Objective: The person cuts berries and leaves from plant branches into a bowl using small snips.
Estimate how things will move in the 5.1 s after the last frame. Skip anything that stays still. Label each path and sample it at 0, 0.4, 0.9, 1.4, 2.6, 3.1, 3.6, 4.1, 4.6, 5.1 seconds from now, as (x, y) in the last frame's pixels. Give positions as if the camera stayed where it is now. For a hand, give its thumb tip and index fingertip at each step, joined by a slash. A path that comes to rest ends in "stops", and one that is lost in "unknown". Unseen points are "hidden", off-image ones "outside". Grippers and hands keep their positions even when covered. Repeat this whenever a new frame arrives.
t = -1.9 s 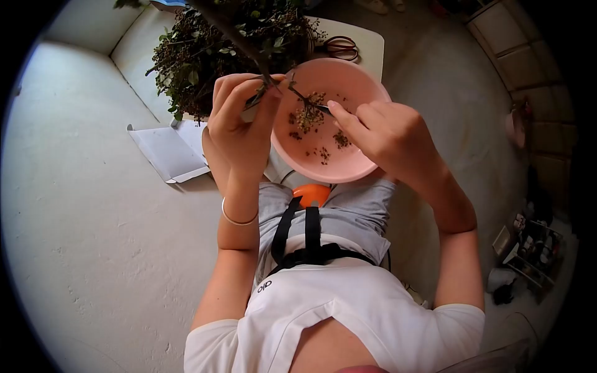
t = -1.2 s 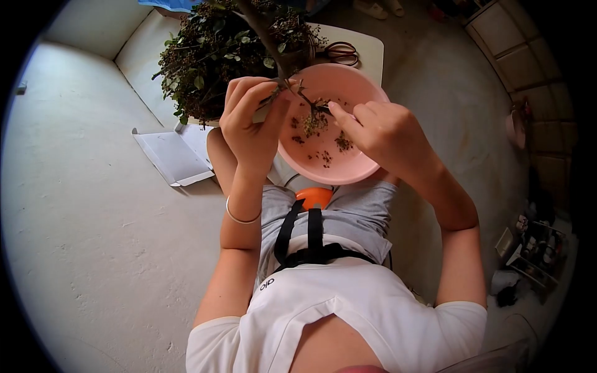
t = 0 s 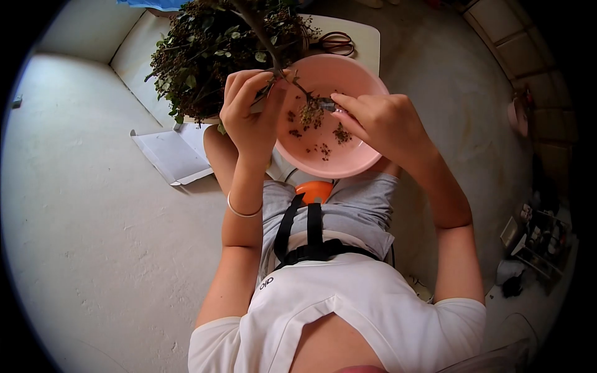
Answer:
small pink-handled snips: (334, 106) (332, 106) (331, 104) (339, 103) (335, 116) (332, 117) (325, 119) (321, 123) (323, 119) (324, 114)
long thorny branch: (279, 73) (278, 75) (272, 68) (280, 67) (245, 75) (271, 71) (289, 70) (296, 72) (296, 69) (305, 64)
left hand: (282, 84)/(273, 75) (282, 82)/(275, 74) (277, 78)/(270, 70) (283, 73)/(276, 68) (253, 78)/(248, 77) (270, 79)/(260, 78) (282, 80)/(277, 73) (287, 82)/(283, 74) (289, 81)/(286, 75) (298, 72)/(297, 68)
right hand: (341, 112)/(340, 97) (337, 110)/(337, 97) (334, 109)/(333, 97) (338, 107)/(341, 96) (328, 120)/(337, 116) (326, 119)/(336, 114) (323, 121)/(330, 117) (322, 126)/(330, 121) (325, 125)/(335, 119) (324, 119)/(336, 117)

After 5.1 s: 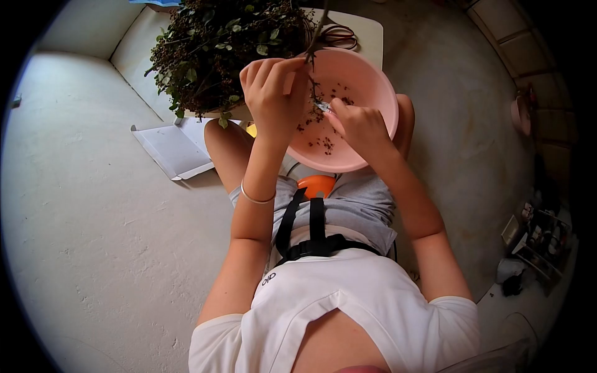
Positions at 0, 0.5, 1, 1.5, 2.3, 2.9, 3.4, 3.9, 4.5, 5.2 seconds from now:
small pink-handled snips: (327, 108) (326, 113) (328, 113) (331, 112) (343, 112) (349, 113) (348, 110) (349, 110) (349, 111) (364, 113)
long thorny branch: (309, 56) (285, 59) (290, 60) (289, 59) (260, 59) (225, 63) (221, 68) (219, 69) (218, 69) (225, 63)
left hand: (301, 64)/(300, 60) (283, 65)/(280, 62) (288, 66)/(284, 62) (290, 62)/(284, 60) (265, 54)/(258, 54) (223, 65)/(219, 64) (224, 68)/(220, 68) (221, 69)/(219, 68) (218, 69)/(216, 68) (224, 65)/(221, 62)
right hand: (328, 113)/(340, 111) (327, 116)/(335, 113) (323, 112)/(329, 112) (324, 108)/(326, 111) (337, 110)/(343, 109) (343, 100)/(339, 108) (342, 97)/(341, 104) (343, 100)/(343, 105) (342, 102)/(342, 107) (356, 103)/(354, 108)

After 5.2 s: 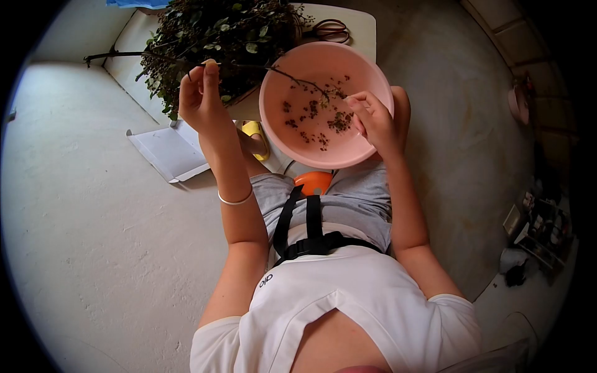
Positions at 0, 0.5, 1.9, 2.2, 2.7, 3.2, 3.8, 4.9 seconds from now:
long thorny branch: (211, 63) (202, 67) (201, 72) stops
left hand: (209, 65)/(206, 62) (200, 68)/(197, 67) (199, 72)/(195, 72) (196, 76)/(194, 75) stops

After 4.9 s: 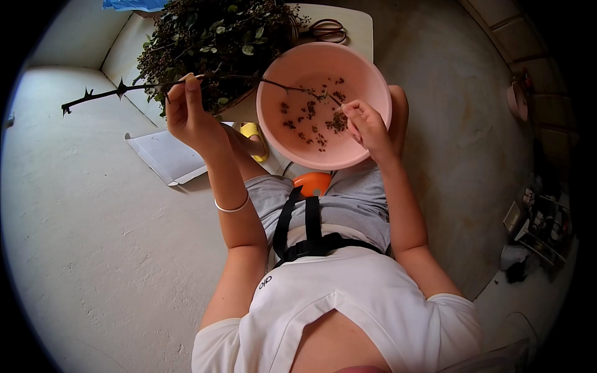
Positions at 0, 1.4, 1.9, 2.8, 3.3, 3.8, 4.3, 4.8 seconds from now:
small pink-handled snips: (346, 109) (340, 107) (338, 106) (338, 107) (339, 107) (336, 112) (336, 112) (362, 104)
left hand: (189, 80)/(188, 78) (165, 86)/(166, 83) (169, 84)/(168, 81) (175, 82)/(173, 79) (175, 83)/(174, 80) (175, 82)/(173, 81) (174, 82)/(173, 79) (161, 97)/(164, 90)
right hand: (343, 105)/(341, 111) (335, 108)/(344, 104) (334, 106)/(345, 106) (335, 109)/(346, 108) (335, 109)/(347, 107) (334, 114)/(347, 112) (334, 116)/(343, 113) (357, 103)/(363, 98)

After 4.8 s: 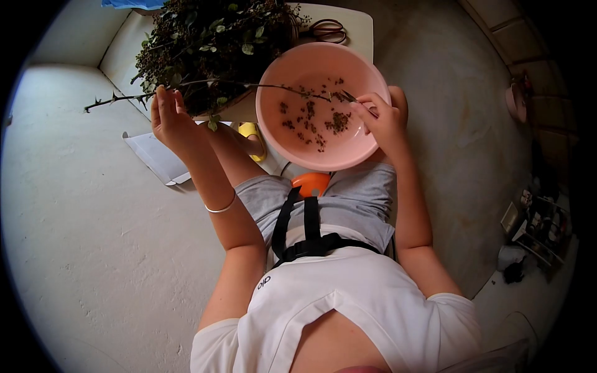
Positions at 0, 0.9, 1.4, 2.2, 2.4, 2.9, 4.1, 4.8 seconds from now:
small pink-handled snips: (360, 104) (345, 119) (345, 112) (344, 103) (355, 111) (345, 98) (365, 108) (355, 107)
long thorny branch: (188, 83) (199, 92) (199, 90) (170, 103) (133, 143) (103, 160) hidden hidden
left hand: (158, 95)/(161, 88) (159, 106)/(160, 95) (159, 104)/(161, 95) (157, 113)/(158, 106) (124, 152)/(124, 150) (98, 159)/(97, 158) (130, 78)/(133, 74) (139, 81)/(139, 79)
right hand: (355, 104)/(361, 98) (353, 112)/(337, 119) unknown

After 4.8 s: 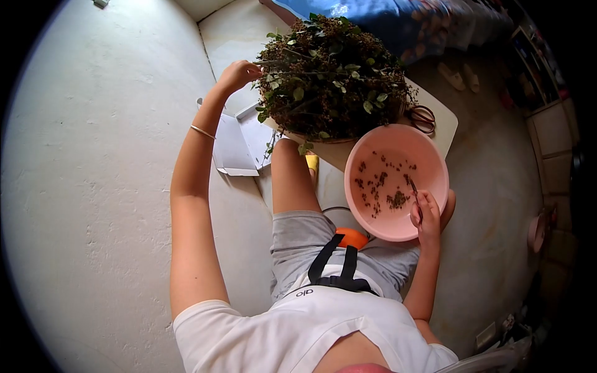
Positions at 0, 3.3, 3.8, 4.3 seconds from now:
small pink-handled snips: (416, 196) hidden hidden (450, 206)
leafy branch with berry clusters: (289, 67) hidden hidden (446, 69)

